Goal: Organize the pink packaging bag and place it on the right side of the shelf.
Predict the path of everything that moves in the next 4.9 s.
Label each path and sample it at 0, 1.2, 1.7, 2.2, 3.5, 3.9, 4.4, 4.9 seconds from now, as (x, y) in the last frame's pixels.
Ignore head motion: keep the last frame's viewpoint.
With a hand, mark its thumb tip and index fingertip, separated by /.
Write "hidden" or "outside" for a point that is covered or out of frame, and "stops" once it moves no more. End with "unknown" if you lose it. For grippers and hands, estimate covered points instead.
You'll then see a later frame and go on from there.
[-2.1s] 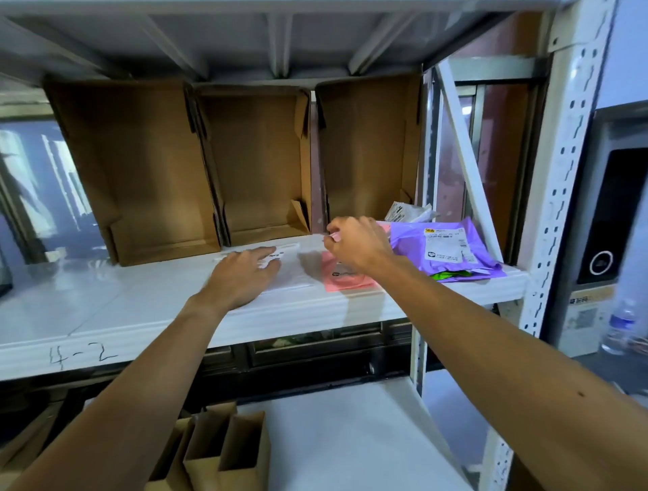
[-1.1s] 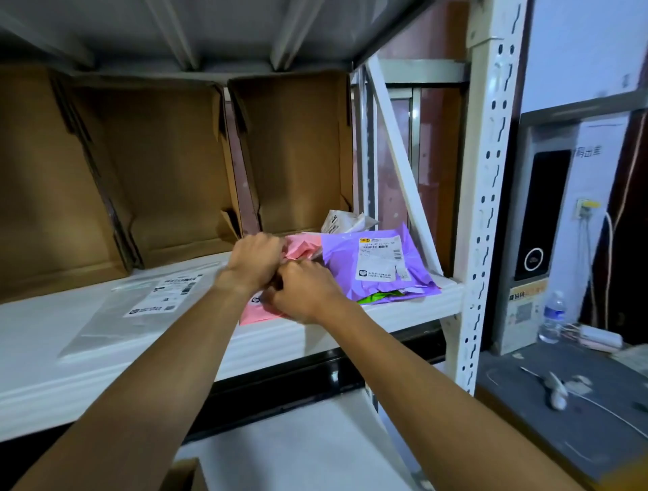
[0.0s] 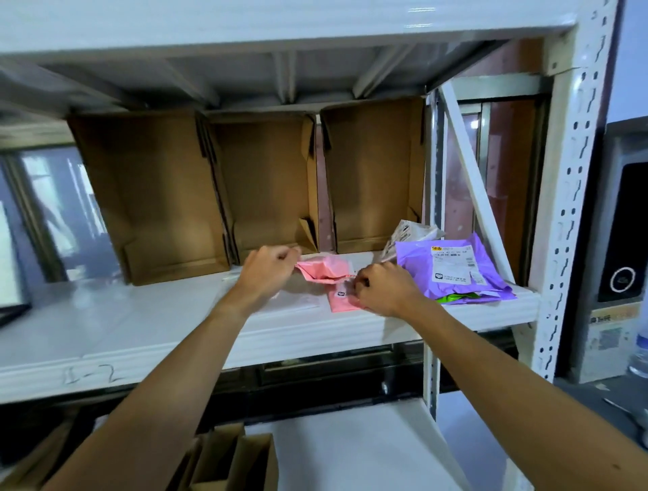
pink mailer bag with label: (324, 268) (262, 293) (271, 286) (248, 271) (261, 300) (259, 297) (261, 286) (277, 294)
left hand: (296, 247)/(300, 266) (244, 296)/(242, 295) (262, 285)/(251, 277) (239, 267)/(244, 273) (222, 264)/(238, 287) (213, 265)/(234, 284) (224, 276)/(226, 280) (262, 285)/(258, 298)
right hand: (353, 286)/(362, 291) (288, 277)/(287, 291) (291, 264)/(288, 276) (284, 267)/(281, 273) (294, 263)/(288, 277) (295, 254)/(289, 271) (303, 275)/(304, 262) (297, 270)/(296, 264)

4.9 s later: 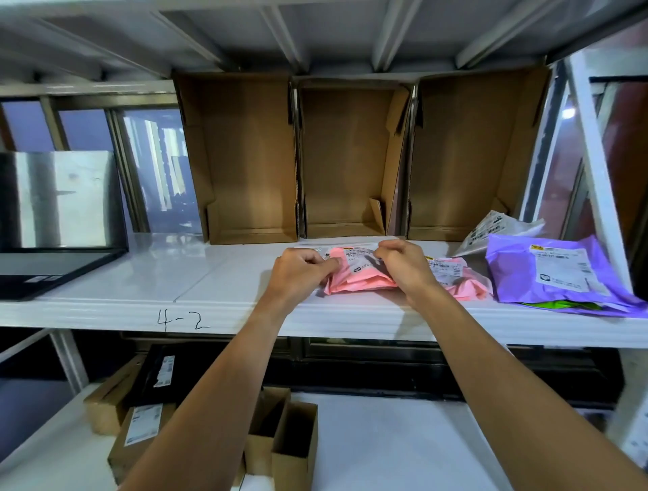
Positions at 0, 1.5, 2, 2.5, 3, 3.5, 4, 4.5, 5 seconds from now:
pink mailer bag with label: (358, 271) (346, 287) (346, 288) (342, 288) (346, 293) (345, 294) (345, 281) (350, 279) (348, 275)
left hand: (341, 259)/(336, 273) (341, 266)/(345, 250) (339, 265)/(348, 261) (335, 266)/(347, 278) (338, 259)/(342, 277) (338, 260)/(341, 272) (358, 284)/(348, 256) (369, 302)/(351, 258) (341, 264)/(339, 257)
right hand: (376, 249)/(373, 244) (345, 257)/(340, 249) (348, 262)/(340, 259) (344, 266)/(338, 268) (349, 265)/(344, 257) (344, 265)/(343, 255) (349, 259)/(344, 258) (367, 261)/(356, 252) (357, 261)/(352, 256)

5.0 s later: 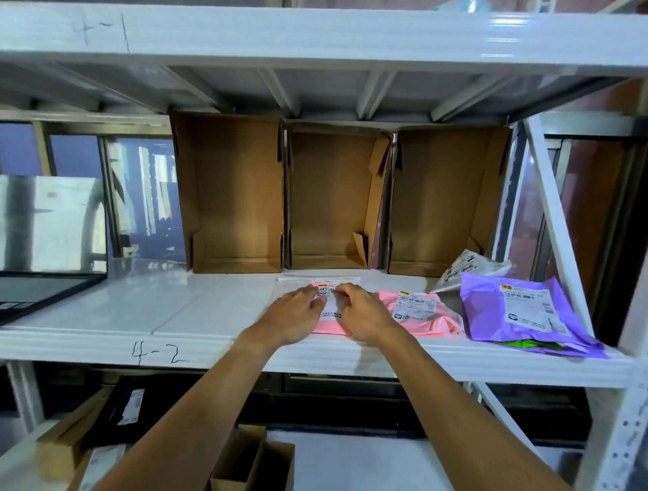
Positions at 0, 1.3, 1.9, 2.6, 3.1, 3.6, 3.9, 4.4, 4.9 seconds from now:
pink mailer bag with label: (330, 309) (346, 327) (340, 326) (315, 311) (305, 326) (304, 325) (310, 325) (319, 326) (319, 323)
left hand: (323, 299)/(322, 290) (360, 306)/(352, 306) (360, 310)/(351, 298) (306, 270)/(315, 292) (306, 289)/(320, 293) (308, 293)/(315, 290) (311, 294)/(318, 296) (315, 301)/(317, 288) (320, 302)/(318, 289)
right hand: (339, 295)/(334, 290) (364, 292)/(366, 270) (361, 293)/(359, 279) (332, 301)/(324, 291) (312, 299)/(311, 291) (313, 301)/(310, 289) (320, 286)/(320, 292) (320, 300)/(318, 289) (320, 314)/(319, 290)

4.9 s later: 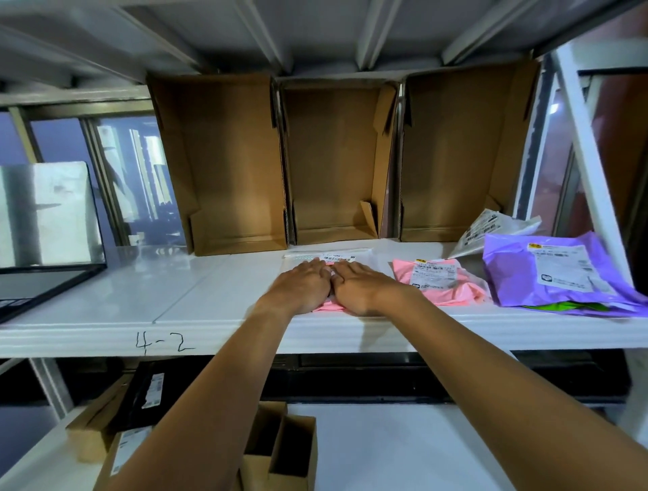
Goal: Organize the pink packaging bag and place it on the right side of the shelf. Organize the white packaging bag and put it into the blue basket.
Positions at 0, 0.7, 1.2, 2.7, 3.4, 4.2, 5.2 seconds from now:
pink mailer bag with label: (330, 299) (328, 290) (329, 285) (326, 281) stops
white mailer bag with label: (492, 228) (492, 228) (492, 228) (510, 225) (432, 208) (379, 267) (366, 263)
left hand: (330, 276)/(327, 264) (325, 281)/(326, 265) (302, 299)/(305, 269) (465, 259)/(465, 257) (394, 225)/(400, 208) (349, 306)/(369, 282) (371, 317)/(382, 300)
right hand: (330, 289)/(328, 264) (332, 284)/(332, 266) (335, 273)/(347, 270) (540, 226)/(535, 215) (483, 201)/(468, 187) (388, 224)/(386, 220) (373, 275)/(372, 267)

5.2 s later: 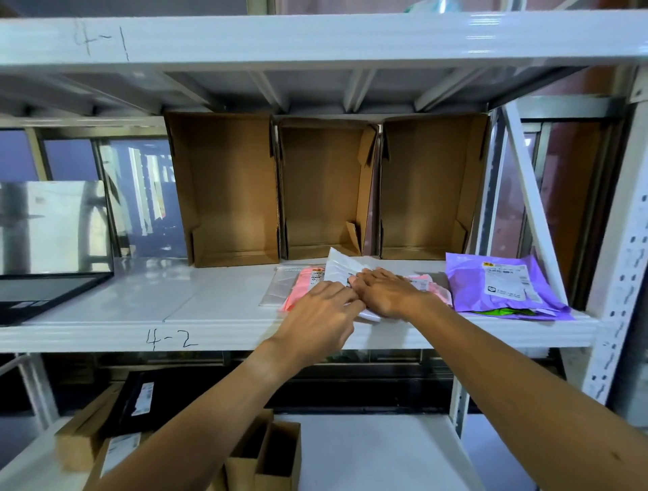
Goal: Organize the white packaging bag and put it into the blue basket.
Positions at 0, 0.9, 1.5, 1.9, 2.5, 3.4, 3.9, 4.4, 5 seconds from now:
white mailer bag with label: (347, 275) (320, 266) (355, 243) (344, 252) (356, 296) (352, 295) (352, 296) (351, 297) (356, 303)
left hand: (349, 319)/(359, 305) (285, 243)/(287, 229) (309, 231)/(310, 256) (322, 264)/(321, 268) (346, 284)/(354, 284) (347, 283)/(344, 271) (347, 286)/(344, 274) (343, 286)/(343, 283) (350, 288)/(346, 288)
right hand: (353, 285)/(353, 279) (342, 250)/(352, 264) (399, 247)/(397, 246) (394, 234)/(374, 251) (359, 284)/(363, 278) (348, 290)/(354, 275) (352, 290)/(355, 282) (352, 289)/(353, 280) (358, 289)/(354, 288)

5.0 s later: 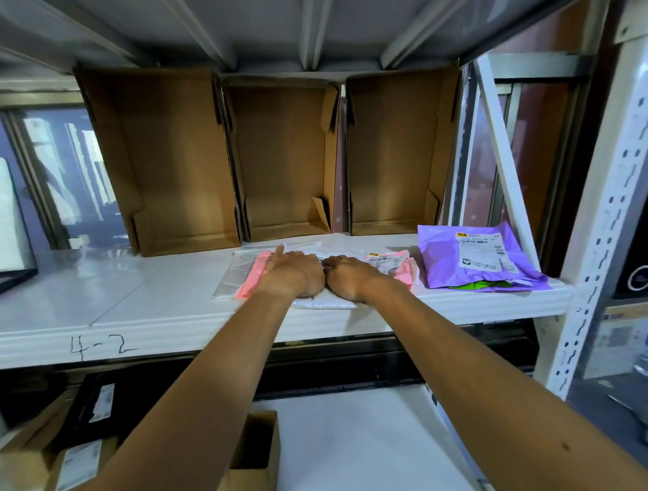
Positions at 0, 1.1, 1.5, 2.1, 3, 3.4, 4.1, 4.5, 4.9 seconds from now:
white mailer bag with label: (324, 285) (323, 265) (315, 268) (319, 268) (317, 271) (319, 273) (316, 276) stops
left hand: (317, 269)/(313, 270) (315, 269)/(317, 271) (309, 282)/(303, 260) (306, 272)/(297, 272) (315, 270)/(311, 255) (315, 268)/(303, 251) (290, 259)/(265, 254) (282, 260)/(256, 259) (282, 258)/(276, 280)
right hand: (325, 270)/(322, 269) (321, 287)/(326, 279) (317, 282)/(327, 268) (309, 275)/(329, 282) (316, 279)/(318, 262) (319, 279)/(327, 279) (340, 264)/(344, 260) (340, 261)/(354, 250) (347, 256)/(364, 243)

